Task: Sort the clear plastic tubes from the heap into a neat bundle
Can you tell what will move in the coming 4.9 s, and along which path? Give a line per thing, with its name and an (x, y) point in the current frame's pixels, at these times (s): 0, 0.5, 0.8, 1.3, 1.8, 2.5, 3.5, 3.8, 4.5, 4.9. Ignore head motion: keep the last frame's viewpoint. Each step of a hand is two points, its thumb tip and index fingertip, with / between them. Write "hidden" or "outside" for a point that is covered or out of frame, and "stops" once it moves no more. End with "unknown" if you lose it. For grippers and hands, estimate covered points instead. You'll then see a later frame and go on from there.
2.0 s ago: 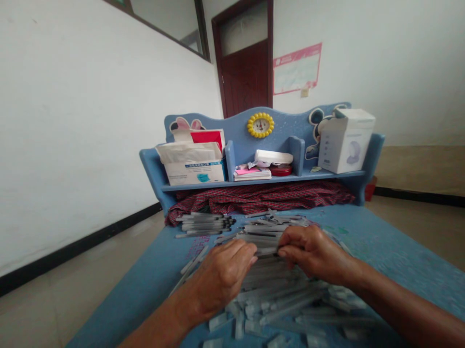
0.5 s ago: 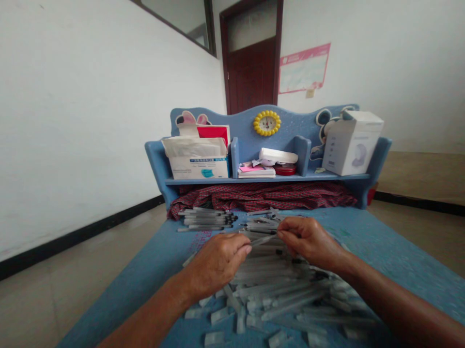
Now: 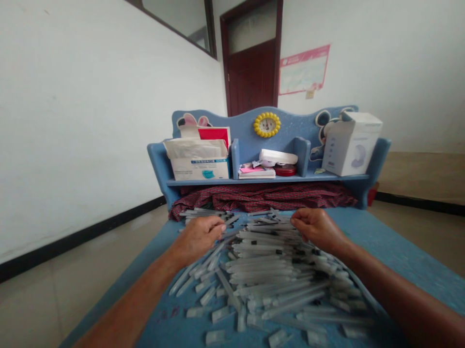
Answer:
clear plastic pen tube: (229, 222) (260, 237) (260, 246) (271, 304) hidden hidden hidden hidden hidden hidden
left hand: (226, 227)/(226, 234) (257, 245)/(258, 251) (251, 256)/(252, 262) (237, 324)/(228, 346) unknown
right hand: (292, 220)/(293, 228) (278, 241)/(270, 226) (279, 249)/(279, 248) (310, 303)/(325, 319) (315, 243)/(325, 250) (280, 223)/(285, 228) (293, 218)/(296, 221) (287, 224)/(288, 226) (280, 237)/(287, 253) (283, 244)/(285, 251)

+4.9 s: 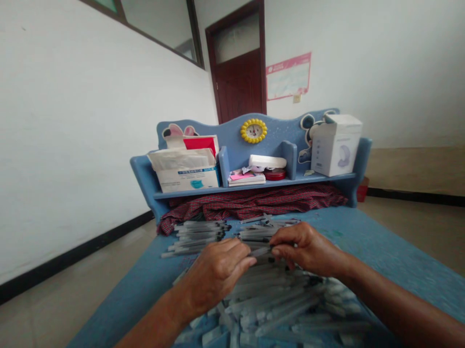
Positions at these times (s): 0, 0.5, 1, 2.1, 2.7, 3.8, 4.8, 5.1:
clear plastic pen tube: (260, 251) (261, 255) (260, 255) (260, 257) (250, 251) (253, 257) (230, 243) (234, 245)
left hand: (252, 260)/(248, 267) (253, 260)/(248, 270) (252, 261)/(248, 271) (251, 262)/(247, 275) (245, 256)/(238, 272) (248, 262)/(239, 276) (229, 246)/(220, 259) (233, 251)/(226, 262)
right hand: (274, 254)/(277, 262) (271, 249)/(280, 263) (270, 252)/(280, 262) (267, 253)/(278, 264) (279, 235)/(278, 236) (294, 240)/(296, 243) (306, 230)/(318, 236) (296, 239)/(310, 246)

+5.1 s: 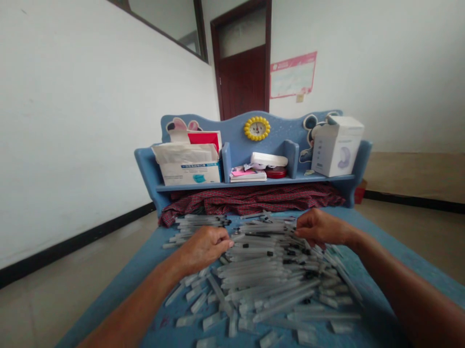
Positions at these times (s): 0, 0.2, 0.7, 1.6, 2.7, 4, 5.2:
clear plastic pen tube: (235, 238) (239, 239) (257, 258) hidden hidden hidden hidden
left hand: (233, 243)/(226, 254) (236, 245)/(228, 256) (254, 265)/(247, 275) (154, 299)/(142, 327) (195, 238)/(201, 241) (243, 248)/(251, 244) (248, 251)/(254, 250)
right hand: (295, 234)/(307, 241) (290, 230)/(301, 238) (267, 261)/(271, 264) unknown

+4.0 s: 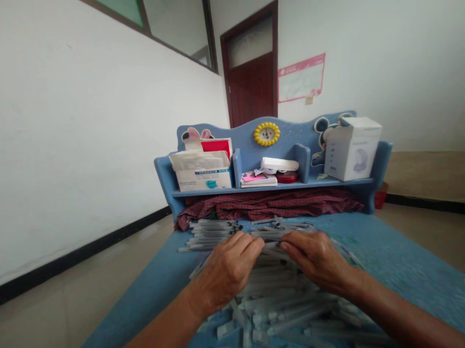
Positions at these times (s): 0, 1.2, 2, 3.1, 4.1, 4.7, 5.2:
clear plastic pen tube: (270, 246) (272, 250) (273, 250) (274, 251) (269, 245) (243, 229) (246, 231)
left hand: (256, 254)/(263, 250) (261, 257)/(267, 256) (263, 257)/(266, 258) (264, 257)/(268, 260) (258, 253)/(265, 248) (237, 233)/(239, 231) (242, 235)/(243, 233)
right hand: (285, 245)/(288, 257) (284, 248)/(288, 256) (283, 246)/(294, 257) (284, 252)/(287, 256) (306, 237)/(308, 228) (300, 235)/(299, 233) (329, 249)/(322, 249)

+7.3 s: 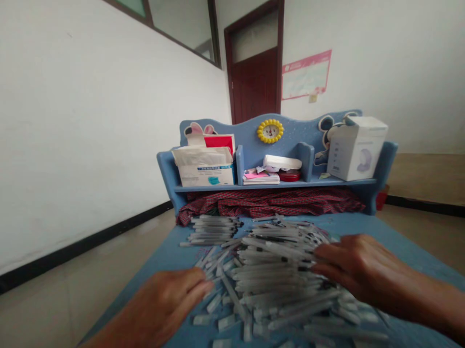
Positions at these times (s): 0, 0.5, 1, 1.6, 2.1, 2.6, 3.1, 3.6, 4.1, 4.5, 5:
clear plastic pen tube: (215, 280) (228, 250) hidden hidden hidden hidden hidden hidden hidden hidden hidden
clear plastic pen tube: hidden hidden hidden hidden hidden hidden (268, 260) (269, 259) (269, 248) stops
left hand: (205, 280)/(202, 296) (226, 254)/(222, 253) (206, 245)/(212, 248) (209, 244)/(212, 250) (204, 246)/(212, 244) (214, 242)/(217, 244) (253, 269)/(263, 266) (250, 269)/(268, 261) (247, 264)/(268, 257) (254, 263)/(271, 258) (252, 261)/(266, 253)
right hand: (319, 269)/(331, 278) (280, 242)/(289, 244) (283, 243)/(292, 243) (284, 242)/(293, 245) (293, 240)/(301, 245) (289, 244)/(292, 250) (278, 262)/(290, 277) (277, 261)/(288, 271) (278, 252)/(289, 269) (277, 249)/(284, 263) (277, 253)/(278, 255)

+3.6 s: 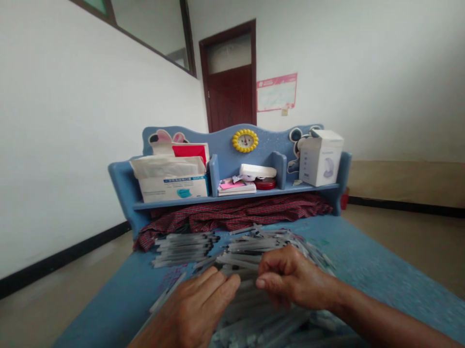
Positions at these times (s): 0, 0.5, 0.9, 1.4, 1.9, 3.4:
clear plastic pen tube: (247, 283) (246, 270) (246, 268) (246, 270) (244, 273) (245, 276)
left hand: (225, 300)/(245, 286) (221, 294)/(245, 280) (228, 292)/(248, 282) (227, 289)/(243, 276) (230, 290)/(245, 276) (228, 290)/(239, 279)
right hand: (255, 284)/(267, 293) (256, 273)/(269, 290) (255, 269)/(264, 283) (256, 273)/(257, 275) (253, 275)/(253, 273) (265, 267)/(266, 262)

